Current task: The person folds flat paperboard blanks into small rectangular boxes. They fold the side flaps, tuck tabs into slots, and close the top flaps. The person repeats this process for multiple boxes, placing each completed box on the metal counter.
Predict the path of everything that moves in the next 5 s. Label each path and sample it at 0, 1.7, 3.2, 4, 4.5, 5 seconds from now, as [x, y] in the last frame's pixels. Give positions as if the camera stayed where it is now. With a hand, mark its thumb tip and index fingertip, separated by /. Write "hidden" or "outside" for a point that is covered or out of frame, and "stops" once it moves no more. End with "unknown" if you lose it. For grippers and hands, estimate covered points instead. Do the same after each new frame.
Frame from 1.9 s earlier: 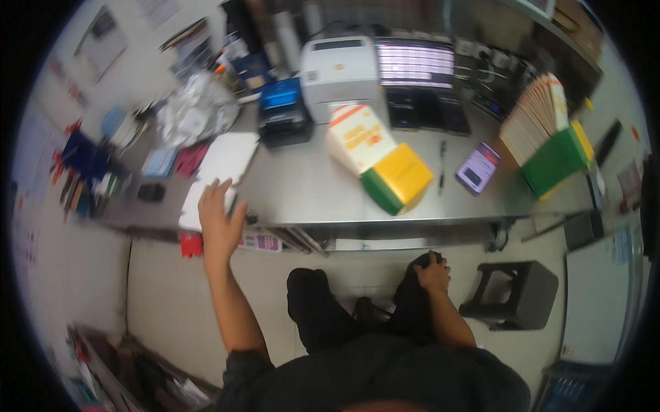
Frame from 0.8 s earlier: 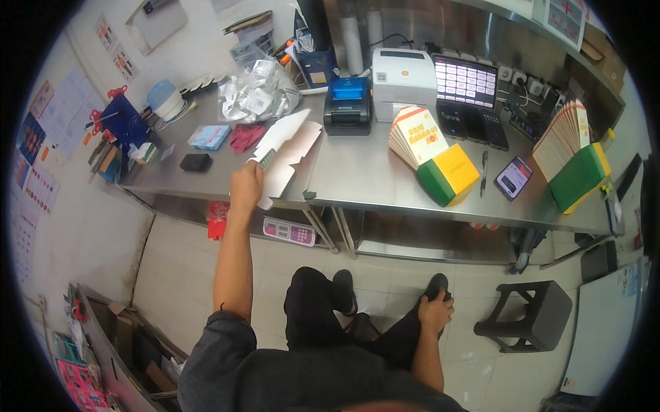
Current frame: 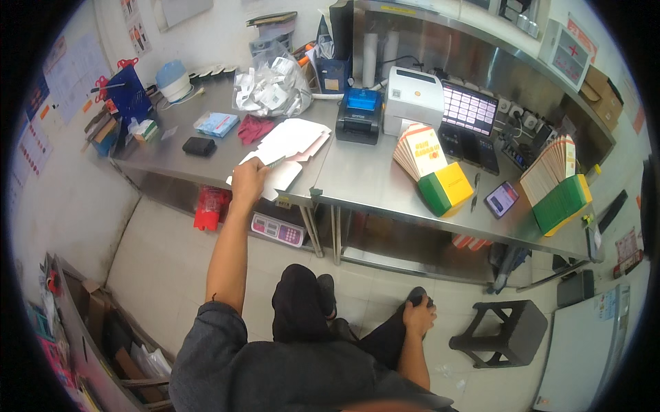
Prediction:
printed paperboard box blank: [280, 147] [313, 237] [336, 211] [330, 210] [337, 207] [334, 234]
left hand: [266, 168]/[260, 169] [338, 288]/[339, 280] [368, 253]/[365, 247] [356, 256]/[355, 252] [360, 256]/[358, 254] [363, 274]/[361, 266]
right hand: [409, 305]/[427, 296] [352, 279]/[353, 274] [387, 252]/[388, 247] [378, 259]/[377, 257] [382, 258]/[380, 256] [383, 280]/[383, 278]

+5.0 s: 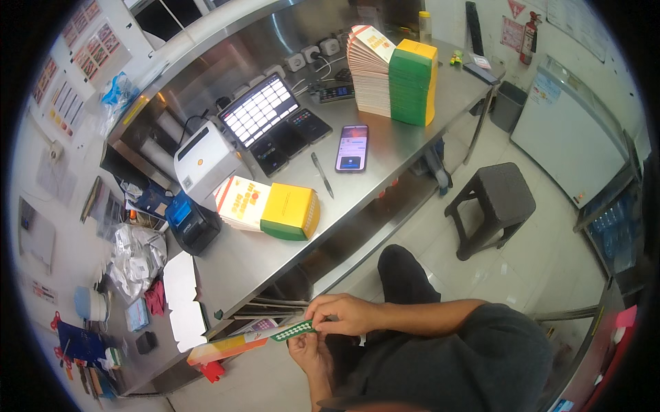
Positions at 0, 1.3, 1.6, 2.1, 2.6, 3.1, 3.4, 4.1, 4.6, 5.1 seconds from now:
printed paperboard box blank: [253, 338] [334, 342] [347, 349] [358, 351] [359, 325] [389, 317] [392, 315] [383, 317] [386, 347] [397, 335]
left hand: [309, 332]/[304, 326] [372, 343]/[371, 340] [386, 347]/[382, 345] [401, 340]/[396, 336] [405, 340]/[400, 343] [423, 342]/[416, 338] [424, 344]/[417, 340] [415, 339]/[402, 335] [401, 334]/[399, 335] [400, 329]/[397, 329]
right hand: [320, 329]/[320, 327] [387, 338]/[385, 335] [399, 342]/[398, 339] [408, 338]/[407, 333] [410, 338]/[395, 319] [408, 307]/[408, 294] [406, 307]/[405, 299] [405, 311]/[401, 309] [408, 323]/[399, 319] [406, 328]/[404, 324]

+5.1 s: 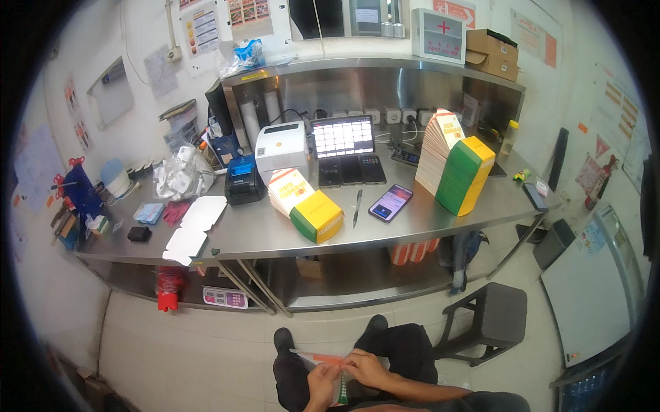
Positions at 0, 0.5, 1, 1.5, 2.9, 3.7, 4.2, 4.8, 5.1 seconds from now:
printed paperboard box blank: [332, 369] [327, 354] [308, 342] [301, 343] [300, 315] [301, 316] [299, 315] [300, 315] [295, 317]
smartphone with lit purple screen: [391, 203] [391, 203] [391, 203] [391, 203] [391, 203] [391, 203] [393, 202] [386, 191] [326, 179]
left hand: [338, 366]/[336, 365] [333, 354]/[334, 354] [309, 337]/[308, 337] [303, 339]/[300, 336] [299, 313]/[301, 311] [300, 314]/[301, 309] [300, 314]/[300, 306] [300, 314]/[301, 308] [294, 317]/[294, 310]
right hand: [343, 367]/[344, 363] [338, 347]/[338, 346] [312, 331]/[312, 332] [309, 336]/[309, 335] [308, 315]/[310, 314] [371, 222]/[396, 204] [377, 217]/[408, 188] [380, 206]/[404, 190] [323, 202]/[344, 177]

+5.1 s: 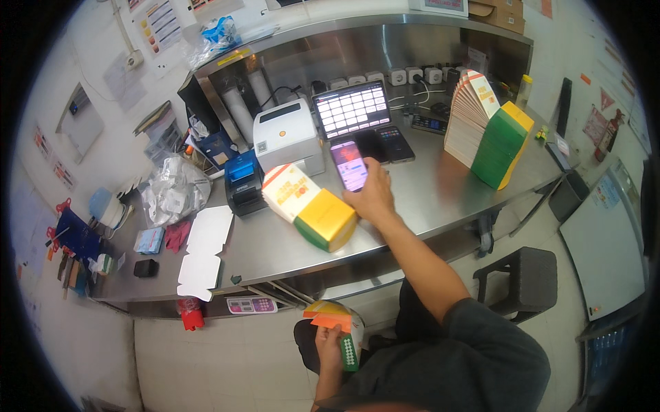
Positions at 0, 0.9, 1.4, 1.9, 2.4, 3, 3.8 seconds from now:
printed paperboard box blank: [338, 324] [334, 326] [335, 317] [350, 329] [348, 342] [344, 354] [340, 347]
smartphone with lit purple screen: [350, 167] [311, 156] stops
short stack of nested yellow-green boxes: [309, 207] [299, 219] stops
left hand: [338, 326]/[336, 317] [333, 330]/[330, 320] [338, 323]/[327, 312] [370, 335]/[346, 319] [360, 349]/[342, 334] [335, 339]/[329, 338] [344, 337]/[342, 335]
right hand: [349, 193]/[368, 160] [307, 179]/[335, 141] [362, 272]/[360, 261] [360, 340]/[350, 317] [354, 348]/[343, 330] [354, 338]/[348, 330] [355, 337]/[350, 328]

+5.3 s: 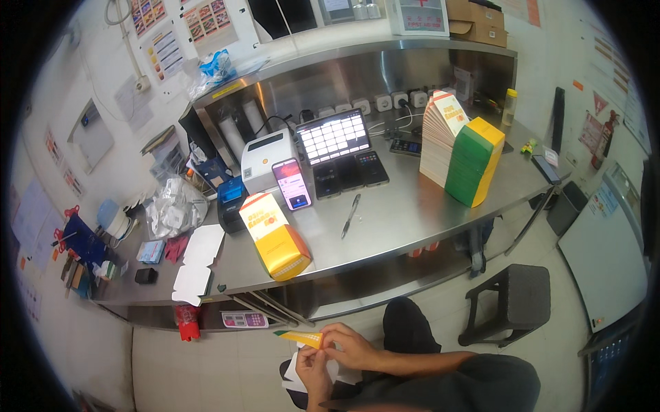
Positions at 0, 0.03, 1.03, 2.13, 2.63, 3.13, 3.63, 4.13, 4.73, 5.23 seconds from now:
printed paperboard box blank: [309, 352] [309, 352] [319, 348] [303, 351] [297, 356] [297, 358] [298, 351] [297, 352] [300, 355] [303, 357]
left hand: [321, 351]/[314, 350] [323, 352]/[315, 351] [330, 379]/[326, 370] [327, 353]/[326, 355] [326, 354]/[327, 356] [325, 355]/[325, 355] [325, 356]/[325, 355] [325, 356]/[322, 353] [322, 359]/[318, 356] [328, 359]/[322, 354]
right hand: [326, 350]/[325, 343] [327, 349]/[325, 342] [340, 342]/[340, 345] [335, 343]/[329, 337] [331, 351]/[325, 345] [331, 351]/[330, 349] [332, 345]/[329, 346] [331, 349]/[328, 348] [329, 355]/[329, 353] [334, 360]/[331, 354]

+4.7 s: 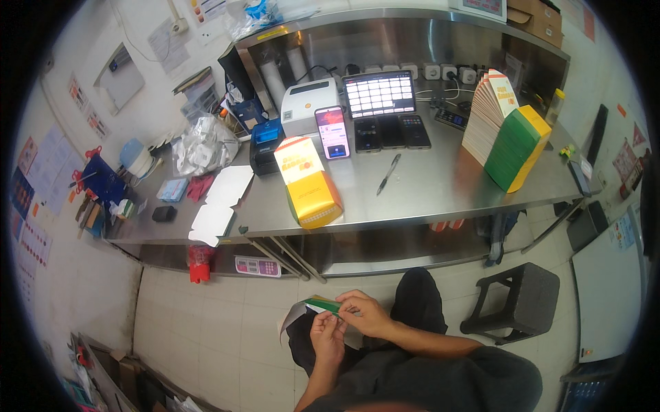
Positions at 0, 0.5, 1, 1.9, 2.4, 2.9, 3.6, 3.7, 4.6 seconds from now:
printed paperboard box blank: [311, 310] [314, 312] [318, 308] [313, 323] [325, 330] [323, 330] [331, 327] [328, 325] [325, 309]
left hand: [333, 317]/[329, 313] [338, 318]/[333, 312] [353, 323]/[343, 305] [338, 313]/[332, 309] [347, 316]/[342, 311] [346, 316]/[340, 309] [352, 314]/[346, 309] [352, 312]/[346, 308] [347, 308]/[346, 305]
right hand: [341, 314]/[341, 312] [344, 321]/[343, 313] [346, 313]/[342, 294] [347, 310]/[345, 303] [350, 308]/[348, 303] [349, 309]/[347, 307] [351, 309]/[350, 306] [349, 306]/[348, 304] [346, 308]/[351, 294]

